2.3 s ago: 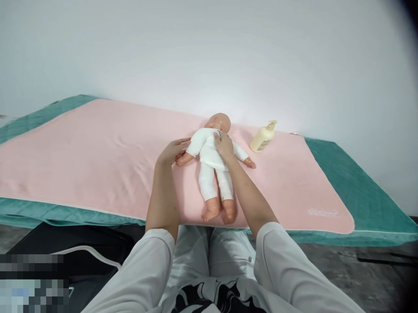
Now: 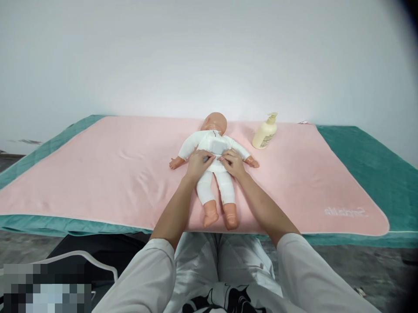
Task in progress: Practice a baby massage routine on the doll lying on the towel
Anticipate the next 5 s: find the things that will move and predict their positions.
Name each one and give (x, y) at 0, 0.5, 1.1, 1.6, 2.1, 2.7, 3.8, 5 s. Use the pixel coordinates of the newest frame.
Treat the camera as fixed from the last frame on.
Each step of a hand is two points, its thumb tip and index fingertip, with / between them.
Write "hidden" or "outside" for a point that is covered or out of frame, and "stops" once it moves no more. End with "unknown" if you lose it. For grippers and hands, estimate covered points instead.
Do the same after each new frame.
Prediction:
left hand: (214, 156)/(214, 159) (214, 154)/(216, 155) (213, 155)/(216, 155) (215, 157)/(218, 151) (215, 153)/(217, 146) (215, 143)/(218, 143) (216, 144)/(218, 142) (217, 143)/(219, 139)
right hand: (221, 158)/(218, 162) (226, 155)/(220, 154) (227, 154)/(220, 154) (227, 152)/(222, 146) (225, 152)/(221, 144) (223, 145)/(216, 145) (219, 142)/(216, 143) (220, 143)/(217, 137)

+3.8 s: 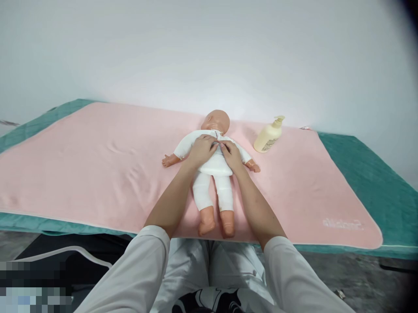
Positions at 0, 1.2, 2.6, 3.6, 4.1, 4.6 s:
left hand: (217, 144)/(219, 142) (218, 143)/(220, 139) (218, 156)/(217, 163) (219, 156)/(219, 158) (219, 156)/(218, 159) (220, 157)/(222, 156)
right hand: (221, 143)/(217, 143) (222, 144)/(218, 137) (230, 163)/(221, 163) (228, 164)/(219, 158) (228, 161)/(219, 158) (224, 161)/(218, 153)

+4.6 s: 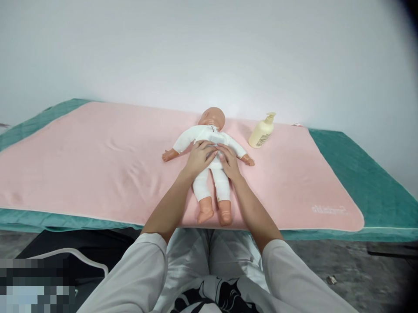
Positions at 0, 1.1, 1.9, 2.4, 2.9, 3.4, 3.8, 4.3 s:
left hand: (216, 151)/(218, 151) (210, 138)/(212, 140) (211, 139)/(213, 138) (211, 140)/(214, 135) (213, 140)/(214, 134) (209, 149)/(217, 147) (210, 158)/(215, 163) (209, 155)/(212, 160)
right hand: (220, 154)/(215, 147) (216, 138)/(212, 142) (215, 139)/(210, 137) (215, 140)/(211, 134) (215, 139)/(211, 134) (226, 146)/(218, 144) (224, 157)/(216, 162) (225, 156)/(216, 159)

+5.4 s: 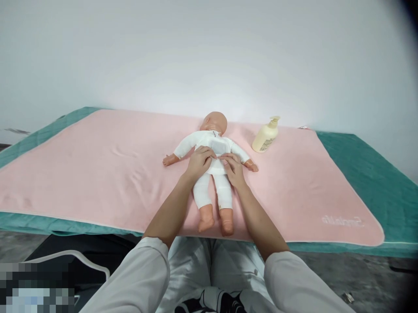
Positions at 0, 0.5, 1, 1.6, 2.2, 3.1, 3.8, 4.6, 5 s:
left hand: (209, 158)/(216, 160) (209, 158)/(217, 160) (210, 150)/(218, 146) (213, 149)/(218, 147) (213, 145)/(217, 144) (212, 145)/(215, 140) (203, 159)/(212, 160) (208, 162)/(216, 165) (209, 160)/(217, 162)
right hand: (224, 161)/(218, 159) (223, 159)/(217, 159) (225, 146)/(217, 148) (222, 146)/(216, 146) (221, 144)/(215, 144) (219, 147)/(213, 142) (230, 156)/(220, 159) (225, 162)/(217, 166) (226, 160)/(217, 162)

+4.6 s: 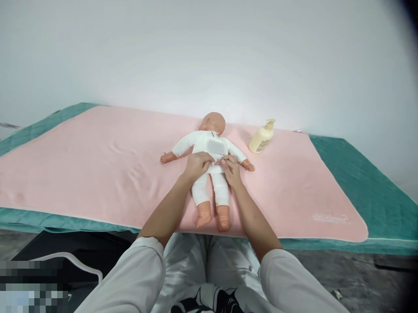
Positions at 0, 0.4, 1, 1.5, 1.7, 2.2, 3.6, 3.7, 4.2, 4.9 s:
left hand: (207, 161)/(214, 164) (208, 159)/(215, 161) (208, 158)/(215, 157) (209, 158)/(214, 160) (209, 155)/(215, 156) (211, 145)/(216, 145) (209, 144)/(215, 141) (209, 144)/(214, 140) (213, 157)/(209, 166) (212, 154)/(211, 162)
right hand: (223, 161)/(214, 165) (224, 159)/(215, 160) (221, 160)/(215, 156) (220, 159)/(213, 159) (222, 156)/(215, 154) (219, 145)/(213, 144) (218, 144)/(214, 141) (222, 144)/(217, 140) (223, 159)/(216, 167) (224, 157)/(216, 162)

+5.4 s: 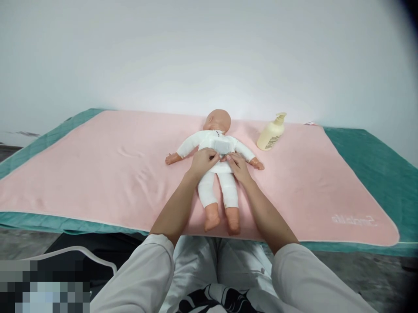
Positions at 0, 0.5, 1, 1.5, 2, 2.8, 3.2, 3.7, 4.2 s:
left hand: (218, 154)/(219, 161) (216, 152)/(218, 158) (217, 153)/(217, 161) (216, 147)/(220, 143) (217, 144)/(219, 145) (216, 141)/(219, 139) (217, 142)/(219, 143) (212, 140)/(216, 137) (211, 171)/(216, 169)
right hand: (226, 156)/(220, 162) (228, 157)/(221, 157) (226, 158)/(219, 159) (224, 152)/(218, 146) (225, 141)/(218, 144) (223, 146)/(218, 139) (222, 145)/(217, 140) (233, 147)/(226, 143) (234, 169)/(225, 167)

